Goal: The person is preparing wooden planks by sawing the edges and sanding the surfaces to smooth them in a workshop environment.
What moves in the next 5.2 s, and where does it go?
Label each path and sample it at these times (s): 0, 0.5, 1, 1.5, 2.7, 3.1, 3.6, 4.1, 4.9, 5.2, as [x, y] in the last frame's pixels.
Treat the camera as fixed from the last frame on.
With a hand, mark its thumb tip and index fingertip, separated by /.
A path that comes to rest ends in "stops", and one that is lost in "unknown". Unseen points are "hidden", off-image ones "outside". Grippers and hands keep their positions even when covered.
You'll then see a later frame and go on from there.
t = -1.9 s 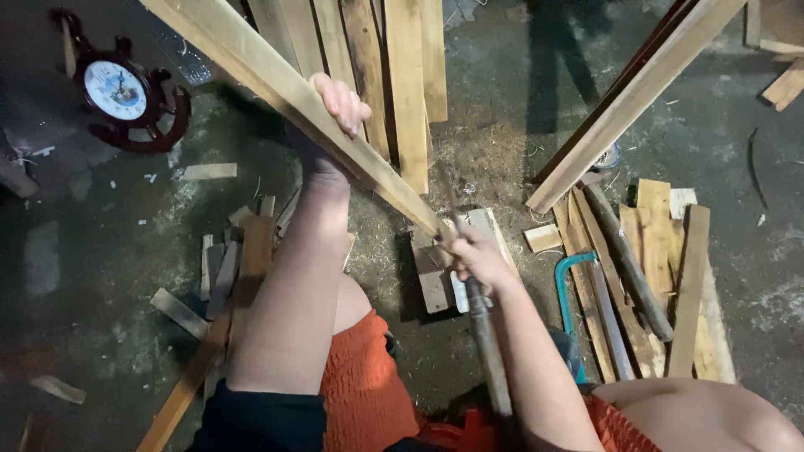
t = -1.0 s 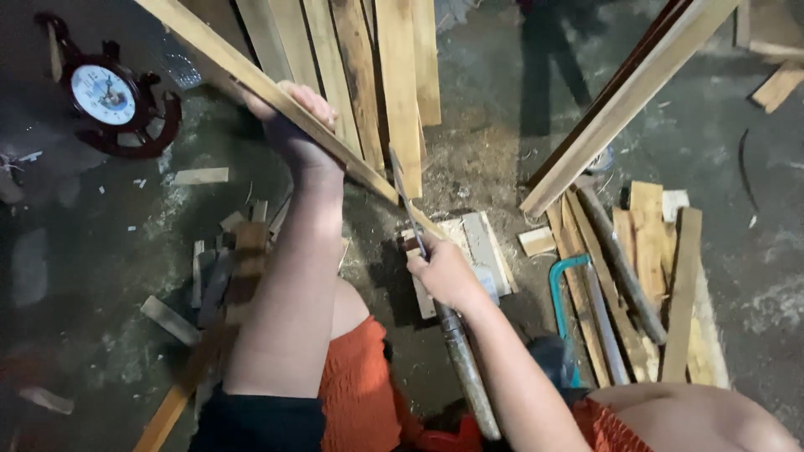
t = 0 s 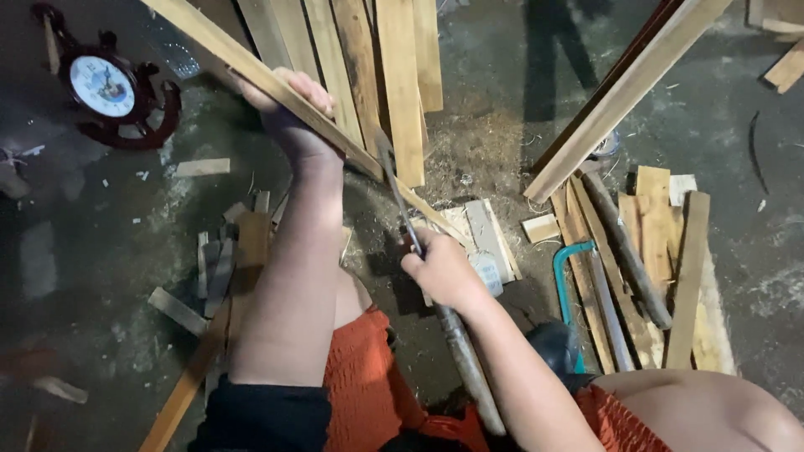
long light wooden plank: [308, 116] [286, 112] [298, 96] [391, 143] [349, 129] [311, 142] [298, 147] [273, 126] [272, 118] [283, 123]
long-handled hooked knife: [437, 295] [448, 298] [480, 313] outside [710, 353] stops
piece of sandpaper: [486, 272] [486, 272] [486, 272] [486, 272] [486, 272] [486, 272] [477, 272] [473, 267] [341, 151] [401, 174]
left hand: [235, 86]/[299, 98] [239, 108]/[305, 116] [253, 94]/[303, 104] [326, 72]/[315, 53] [290, 77]/[275, 35] [197, 93]/[200, 53] [174, 92]/[172, 61] [223, 86]/[223, 55] [256, 109]/[290, 93] [231, 98]/[286, 74]
right hand: [409, 259]/[405, 250] [423, 255]/[421, 249] [442, 265]/[450, 232] [646, 391]/[625, 330] [569, 363]/[587, 353] [533, 313]/[538, 286] [493, 304]/[478, 286] [485, 301]/[473, 277] [344, 202]/[350, 182] [399, 218]/[391, 185]

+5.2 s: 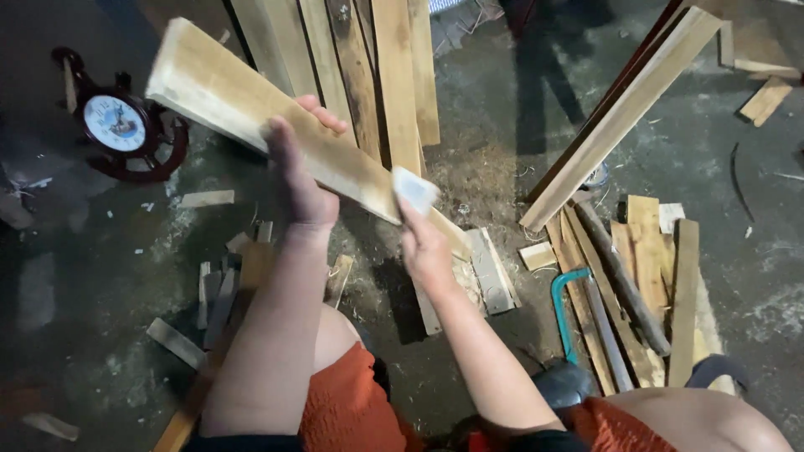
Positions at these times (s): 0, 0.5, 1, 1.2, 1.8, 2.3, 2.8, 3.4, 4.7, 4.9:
long light wooden plank: [308, 144] [301, 143] [296, 139] [297, 137] [304, 132] [310, 129] [328, 133] [334, 133] [364, 139] [373, 132]
piece of sandpaper: [413, 191] [389, 195] [424, 200] [420, 198] [426, 199] [476, 257] [460, 268] [458, 271] [475, 260] [479, 227]
left hand: [265, 122]/[311, 100] [247, 112]/[299, 93] [247, 110]/[284, 90] [238, 106]/[283, 87] [262, 101]/[298, 83] [278, 100]/[315, 78] [295, 113]/[340, 89] [307, 119]/[351, 93] [359, 105]/[364, 73] [373, 105]/[374, 81]
right hand: [408, 233]/[401, 201] [373, 241]/[364, 197] [406, 231]/[402, 202] [405, 232]/[397, 201] [406, 231]/[402, 192] [453, 262]/[466, 256] [471, 247]/[473, 242] [472, 245]/[476, 244] [465, 277]/[469, 274] [472, 244]/[477, 234]

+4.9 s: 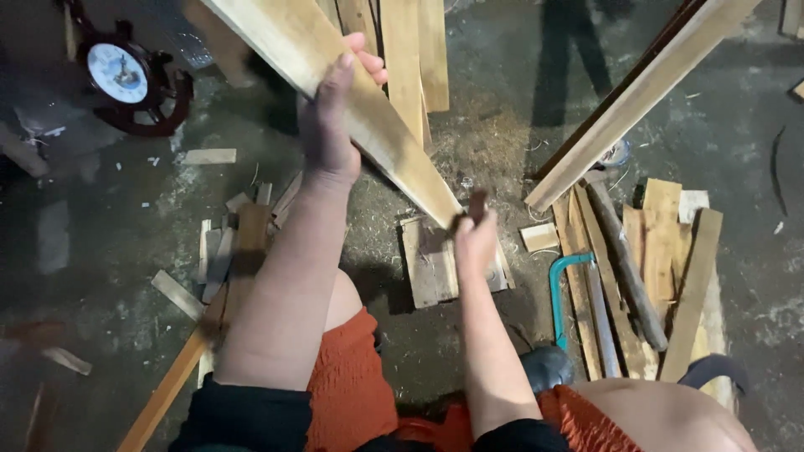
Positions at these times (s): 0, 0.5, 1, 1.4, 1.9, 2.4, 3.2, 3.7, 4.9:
long light wooden plank: [352, 98] [353, 78] [376, 66] [364, 94] [336, 103] [331, 92] [333, 104] [312, 100] [348, 98]
piece of sandpaper: [477, 207] [460, 188] [453, 162] [460, 167] [449, 219] [446, 189] [472, 231] [416, 181] [479, 237]
left hand: [348, 65]/[358, 36] [355, 63]/[379, 48] [378, 57]/[394, 37] [318, 48]/[337, 84] [252, 92]/outside [281, 60]/outside [287, 61]/[313, 19] [280, 60]/[306, 34] [369, 88]/[376, 75]
right hand: [471, 223]/[477, 213] [453, 202]/[449, 191] [433, 195]/[437, 154] [455, 197]/[452, 173] [442, 231]/[442, 234] [439, 213]/[437, 203] [459, 241]/[461, 234] [392, 211]/[394, 172] [462, 249]/[467, 232]

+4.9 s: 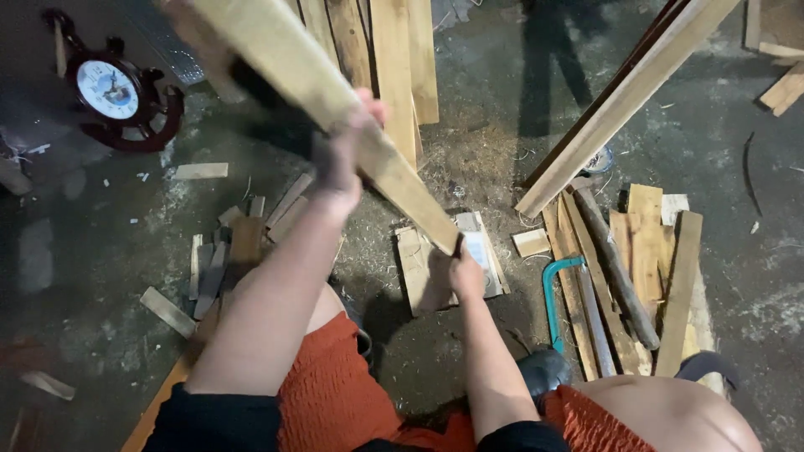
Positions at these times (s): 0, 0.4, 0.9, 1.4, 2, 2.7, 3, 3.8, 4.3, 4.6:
long light wooden plank: [345, 116] [496, 108] [400, 197] [416, 196] [423, 174] [331, 95] [338, 106] [320, 113] [328, 110] [332, 108]
piece of sandpaper: [472, 249] [465, 254] [444, 233] [424, 225] [427, 208] [392, 251] [441, 199] [441, 183] stops
left hand: [366, 106]/[372, 94] [456, 207]/[450, 184] [406, 188]/[401, 178] [406, 181]/[393, 190] [366, 128]/[379, 119] [356, 108]/[356, 95] [359, 101]/[358, 88] [352, 96]/[307, 94] [369, 103]/[317, 96] [374, 104]/[321, 94]
right hand: [456, 260]/[460, 243] [451, 268]/[454, 260] [441, 224]/[449, 215] [443, 222]/[439, 217] [447, 209]/[446, 203] [410, 254]/[401, 237] [471, 207]/[473, 177] [415, 210]/[425, 204] [419, 208]/[426, 205] [422, 209]/[425, 206]

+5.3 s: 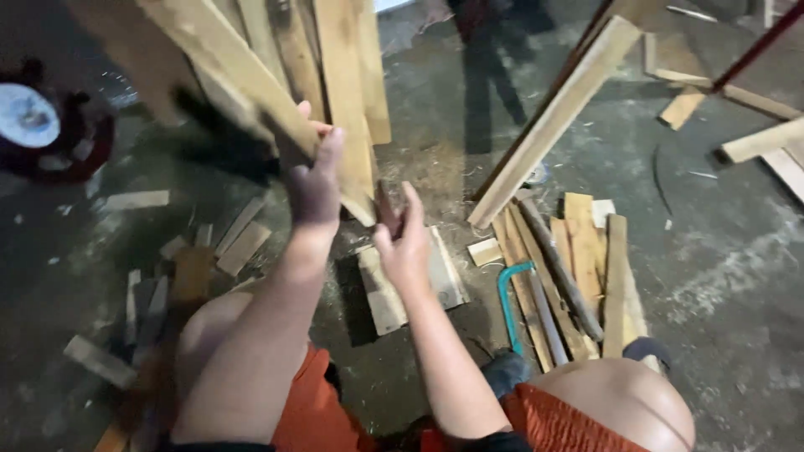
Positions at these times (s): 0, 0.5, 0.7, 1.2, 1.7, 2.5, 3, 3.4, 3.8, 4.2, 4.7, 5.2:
long light wooden plank: [270, 107] [269, 110] [269, 122] [281, 137] [290, 138] [293, 146] [272, 144] [291, 144] [291, 144] [292, 145] [287, 146] [281, 147]
piece of sandpaper: [387, 208] [399, 216] [419, 240] [399, 220] [390, 225] [407, 284] [420, 276] stops
left hand: [333, 127]/[301, 107] [312, 130]/[319, 120] [299, 131]/[308, 119] [297, 125]/[293, 85] [297, 124]/[305, 85] [296, 118]/[285, 90] [291, 117]/[252, 108] [321, 127]/[266, 118] [321, 127]/[273, 117] [319, 128]/[287, 129] stops
right hand: [380, 230]/[405, 185] [381, 244]/[372, 209] [429, 261]/[413, 240] [404, 247]/[390, 211] [404, 235]/[401, 204] [402, 262]/[403, 259] [376, 239]/[386, 233] [389, 230]/[396, 227] [390, 229]/[396, 231] [392, 231]/[394, 231] [397, 237]/[398, 234] [394, 239]/[398, 237]

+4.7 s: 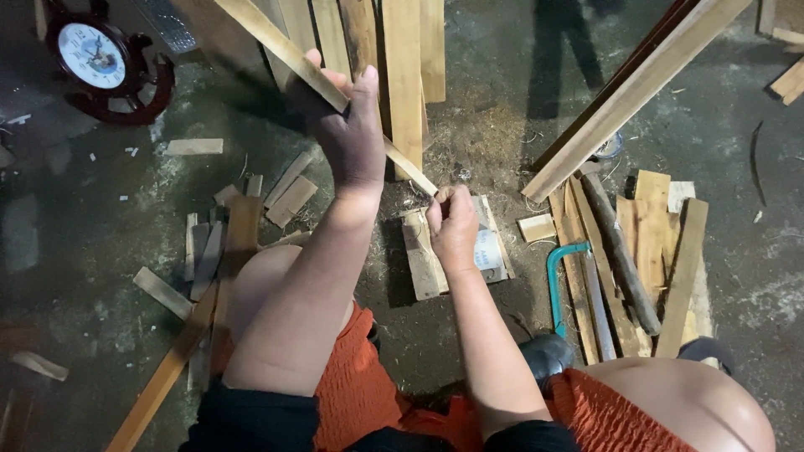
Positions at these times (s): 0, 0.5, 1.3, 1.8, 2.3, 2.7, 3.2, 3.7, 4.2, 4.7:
long light wooden plank: [334, 98] [329, 99] [331, 95] [326, 99] [321, 96] [326, 94] [327, 91] [341, 92] [346, 101] [373, 98]
left hand: [367, 75]/[336, 70] [364, 78]/[333, 72] [367, 79]/[316, 62] [359, 77]/[335, 81] [358, 79]/[315, 59] [365, 82]/[315, 60] [366, 85]/[346, 81] [369, 84]/[342, 45] [342, 75]/[333, 70] [362, 67]/[347, 63]
right hand: [439, 206]/[441, 203] [436, 208]/[440, 207] [432, 202]/[438, 207] [428, 205]/[438, 212] [423, 206]/[436, 208] [431, 203]/[436, 207] [427, 202]/[434, 208] [425, 203]/[434, 207] [474, 262]/[474, 214] [476, 244]/[485, 222]

